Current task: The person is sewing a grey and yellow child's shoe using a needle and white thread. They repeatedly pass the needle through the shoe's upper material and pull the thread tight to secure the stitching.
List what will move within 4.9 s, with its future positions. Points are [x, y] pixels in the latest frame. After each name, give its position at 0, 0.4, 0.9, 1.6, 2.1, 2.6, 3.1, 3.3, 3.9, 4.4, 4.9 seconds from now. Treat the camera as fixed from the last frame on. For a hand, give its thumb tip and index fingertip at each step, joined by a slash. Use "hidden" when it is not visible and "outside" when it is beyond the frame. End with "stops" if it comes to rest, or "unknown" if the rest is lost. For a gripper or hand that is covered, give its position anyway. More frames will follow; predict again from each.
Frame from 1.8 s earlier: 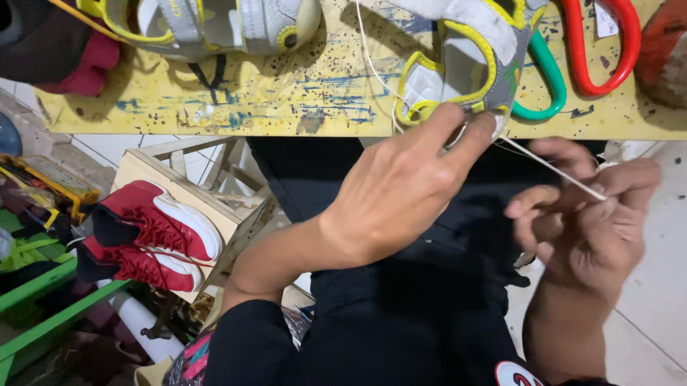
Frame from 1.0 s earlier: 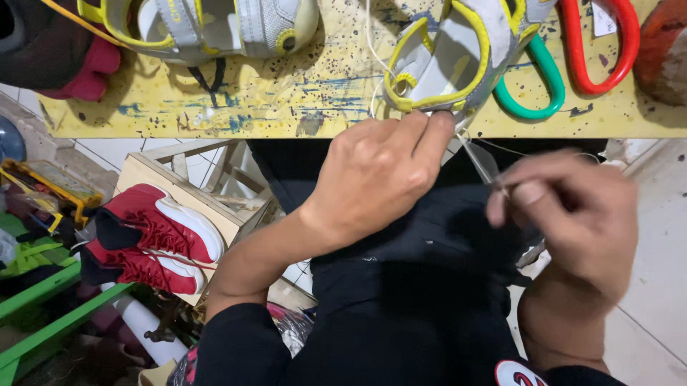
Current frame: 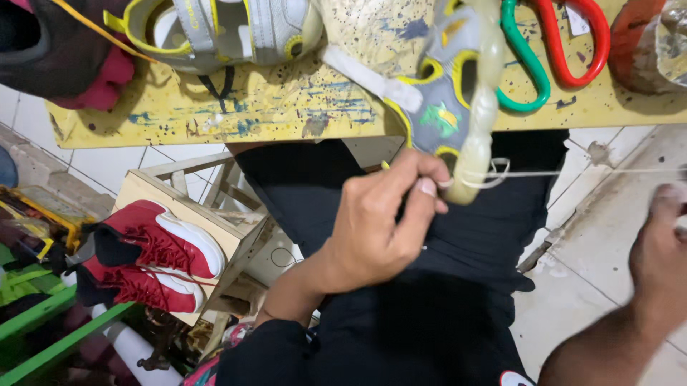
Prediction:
grey and yellow child's sandal: [451, 105] [461, 201] [438, 243] [448, 159] [457, 166] [461, 167] [459, 166] [460, 166] [460, 165] [458, 164] [452, 162]
white thread: [488, 175] [457, 277] [399, 248] [409, 170] [426, 184] [414, 175] [416, 172] [418, 173] [420, 173] [423, 173] [426, 177]
wooden-handled stitching needle (awl): [567, 259] [593, 293] hidden hidden hidden hidden hidden hidden hidden hidden [487, 231]
left hand: [427, 181]/[441, 188] [425, 271]/[442, 277] [441, 301]/[447, 306] [414, 201]/[442, 175] [387, 213]/[383, 225] [460, 200]/[463, 196] [467, 196]/[471, 188] [466, 196]/[472, 193] [467, 194]/[472, 190] [462, 195]/[467, 190] [424, 213]/[428, 203]
right hand: [658, 190]/[668, 184] [565, 282]/[565, 217] [442, 303]/[456, 239] [440, 183]/[469, 153] [455, 192]/[489, 181] [454, 241]/[461, 223] [459, 214]/[484, 216] [460, 215]/[481, 230] [466, 212]/[490, 237] [459, 213]/[487, 235] [448, 216]/[476, 235]

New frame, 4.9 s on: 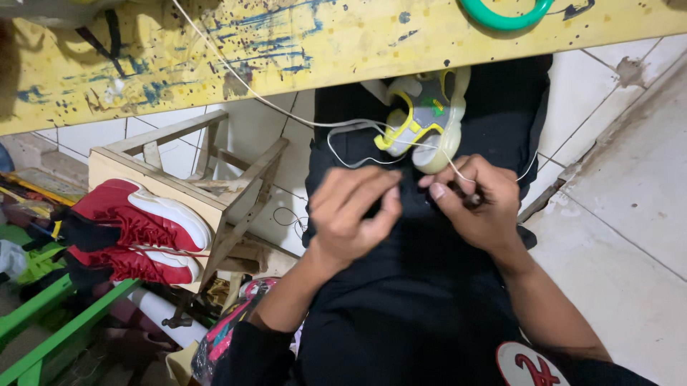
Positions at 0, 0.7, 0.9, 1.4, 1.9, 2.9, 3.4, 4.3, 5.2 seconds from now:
grey and yellow child's sandal: [429, 116] [420, 117] [401, 128] [418, 135] [422, 121] [433, 120] [437, 120] [436, 121] [441, 125]
white thread: [397, 137] [382, 142] [370, 152] [372, 160] [388, 139] [393, 143] [396, 145] [399, 142] [408, 134]
wooden-handled stitching needle (awl): [472, 199] hidden hidden hidden [555, 197] [490, 218] [497, 220] [505, 214] [504, 193]
left hand: [394, 184]/[397, 173] [390, 181]/[390, 161] [370, 190]/[368, 170] [379, 199]/[375, 176] [421, 187]/[409, 166] [430, 184]/[417, 164] [436, 186]/[422, 168] [443, 185]/[432, 168] [449, 184]/[448, 177]
right hand: [425, 184]/[460, 204] [385, 212]/[410, 215] [367, 224]/[390, 227] [375, 236]/[392, 238] [579, 151]/[606, 145] [460, 191]/[448, 172] [467, 192]/[451, 174] [477, 193]/[459, 174] [473, 178]/[459, 163]

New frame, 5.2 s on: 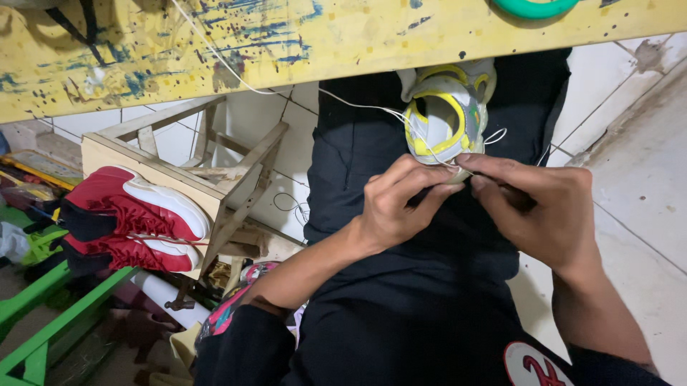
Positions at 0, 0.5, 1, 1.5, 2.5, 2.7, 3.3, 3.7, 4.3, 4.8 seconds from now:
white thread: [412, 129] [411, 129] [413, 127] [415, 122] [401, 144] [399, 137] [404, 134] [414, 124] [402, 137] [390, 148]
wooden-handled stitching needle (awl): [513, 195] [514, 194] [508, 193] [519, 190] hidden hidden hidden [544, 213] [571, 214] [537, 204]
left hand: [455, 183]/[454, 177] [457, 184]/[454, 173] [456, 183]/[456, 171] [470, 188]/[465, 171] [460, 177]/[471, 173] [460, 174]/[469, 163] [482, 176]/[473, 149] [462, 170]/[473, 152] [440, 176]/[464, 150] [474, 175]/[460, 151]
right hand: [481, 178]/[467, 161] [472, 175]/[471, 156] [474, 175]/[468, 159] [482, 170]/[483, 154] [499, 179]/[519, 193] [490, 176]/[511, 183] [504, 170]/[541, 183] [553, 176]/[554, 177] [512, 210]/[528, 200] [498, 198]/[510, 199]

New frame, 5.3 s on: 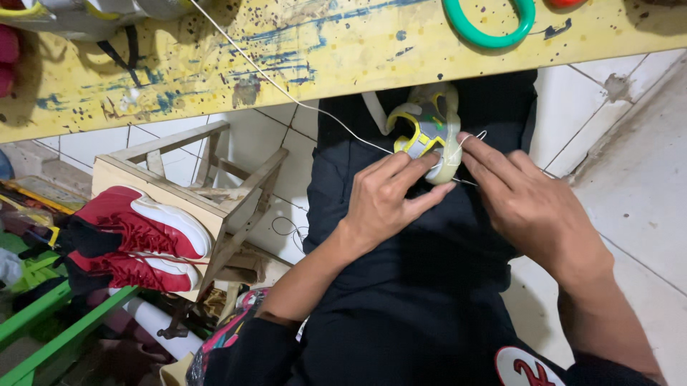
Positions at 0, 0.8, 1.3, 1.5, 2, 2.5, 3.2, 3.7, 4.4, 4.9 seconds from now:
grey and yellow child's sandal: [429, 129] [440, 132] [441, 130] [435, 129] [441, 128] [445, 129] [443, 129] [438, 130] [423, 136] [409, 144]
white thread: [386, 151] [395, 158] [402, 152] [402, 152] [401, 149] [396, 148] [397, 144] [394, 146] [372, 148] [366, 178]
wooden-handled stitching needle (awl): hidden hidden hidden hidden hidden hidden hidden hidden [467, 203] [418, 277]
left hand: [452, 181]/[437, 157] [444, 175]/[446, 165] [397, 193]/[400, 207] [346, 202]/[356, 222] [449, 176]/[452, 159] [456, 173]/[456, 166] [455, 167]/[460, 165] [449, 168]/[454, 162] [427, 201]/[413, 174] [364, 199]/[356, 196]
right hand: [496, 183]/[468, 152] [669, 163]/[670, 176] [451, 176]/[492, 194] [442, 185]/[475, 200] [447, 185]/[457, 162] [453, 186]/[472, 176] [450, 185]/[476, 181] [444, 183]/[466, 180] [428, 190]/[442, 187] [380, 256]/[375, 228]

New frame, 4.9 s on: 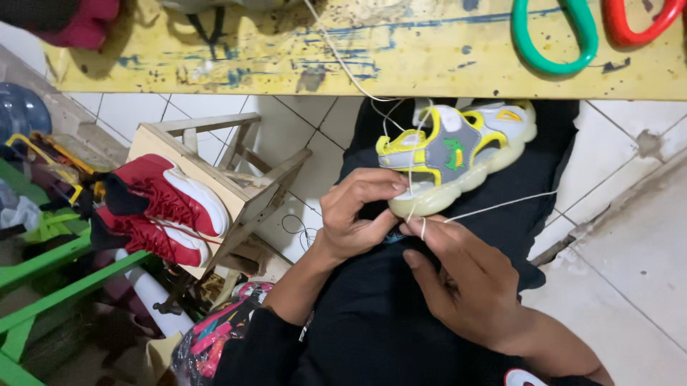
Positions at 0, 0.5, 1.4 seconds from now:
grey and yellow child's sandal: [456, 152] [455, 165] [448, 166]
white thread: [411, 177] [427, 182] [440, 173]
wooden-handled stitching needle (awl): [447, 279] [463, 282] [523, 289]
left hand: [402, 198]/[397, 193] [406, 206]/[404, 199] [452, 228]/[443, 213]
right hand: [411, 253]/[411, 225] [423, 261]/[423, 235] [487, 246]/[481, 228]

